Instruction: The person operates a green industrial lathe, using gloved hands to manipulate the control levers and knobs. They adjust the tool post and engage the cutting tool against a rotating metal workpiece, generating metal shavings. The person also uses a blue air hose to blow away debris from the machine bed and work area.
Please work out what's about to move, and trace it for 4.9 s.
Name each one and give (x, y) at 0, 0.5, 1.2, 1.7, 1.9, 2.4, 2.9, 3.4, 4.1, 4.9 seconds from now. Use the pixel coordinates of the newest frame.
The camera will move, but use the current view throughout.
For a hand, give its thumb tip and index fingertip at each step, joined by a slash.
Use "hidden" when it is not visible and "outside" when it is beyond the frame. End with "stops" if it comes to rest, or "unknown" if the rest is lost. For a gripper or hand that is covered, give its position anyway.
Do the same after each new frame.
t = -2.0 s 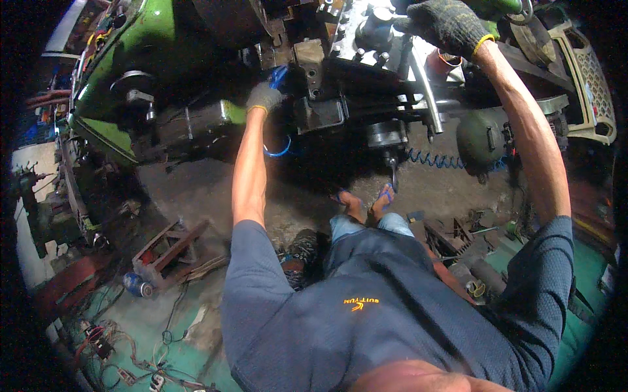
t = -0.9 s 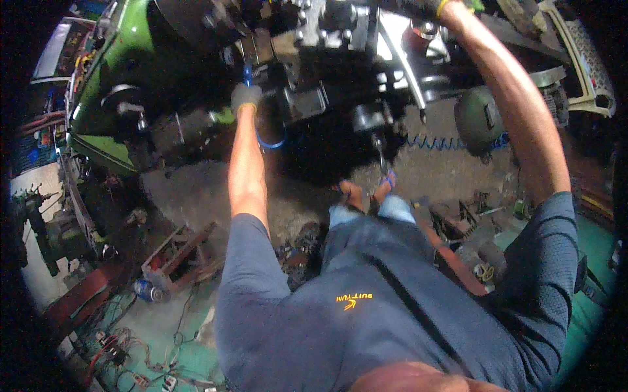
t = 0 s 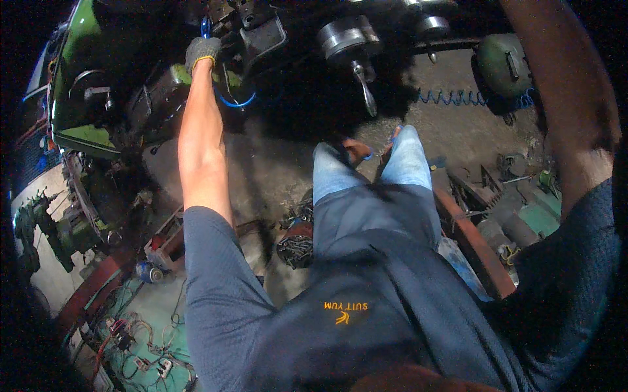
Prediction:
blue air blow gun with coiled hose: (206, 28) (210, 25) outside outside outside hidden hidden hidden hidden outside
left hand: (214, 43)/(206, 45) (218, 39)/(211, 42) (234, 23)/(226, 21) outside outside unknown

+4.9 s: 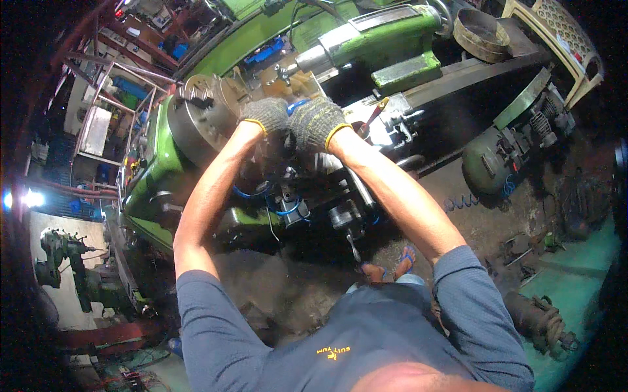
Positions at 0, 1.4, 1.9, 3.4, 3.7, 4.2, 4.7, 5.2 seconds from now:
blue air blow gun with coiled hose: (296, 106) (278, 109) (274, 109) (266, 102) (267, 105) (259, 167) (277, 261) (289, 270)
left hand: (290, 117)/(280, 112) (275, 126)/(266, 120) (270, 123)/(262, 120) (267, 115)/(258, 113) (268, 124)/(258, 121) (267, 189)/(255, 185) (296, 263)/(284, 258) (309, 265)/(292, 255)
right hand: (295, 136)/(300, 127) (301, 133)/(300, 124) (305, 130)/(306, 121) (301, 133)/(306, 123) (305, 131)/(307, 123) (307, 126)/(309, 121) (304, 134)/(321, 118) (322, 158)/(311, 142)

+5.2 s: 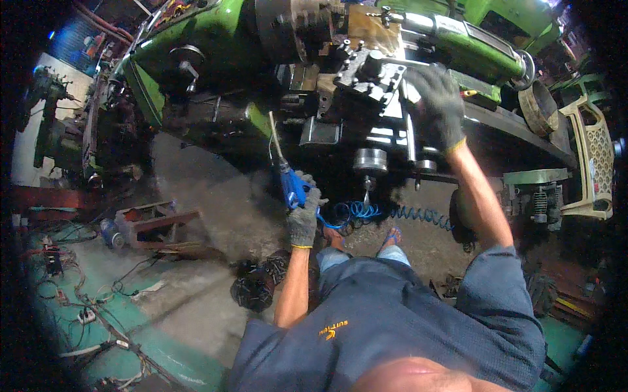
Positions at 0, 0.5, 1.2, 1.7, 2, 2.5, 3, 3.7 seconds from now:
blue air blow gun with coiled hose: (291, 186) (446, 173) (542, 183) (543, 136) (525, 111) (512, 110) (509, 113) (505, 107)
left hand: (316, 190)/(302, 173) (462, 202)/(463, 184) (429, 176)/(427, 167) (401, 161)/(399, 157) (413, 151)/(408, 148) (415, 169)/(407, 166) (409, 172)/(402, 169) (379, 186)/(372, 183)
right hand: (407, 96)/(411, 77) (447, 219)/(445, 203) (536, 198)/(528, 200) (542, 145)/(538, 155) (524, 121)/(522, 127) (511, 120)/(508, 127) (511, 127)/(506, 135) (506, 123)/(509, 129)

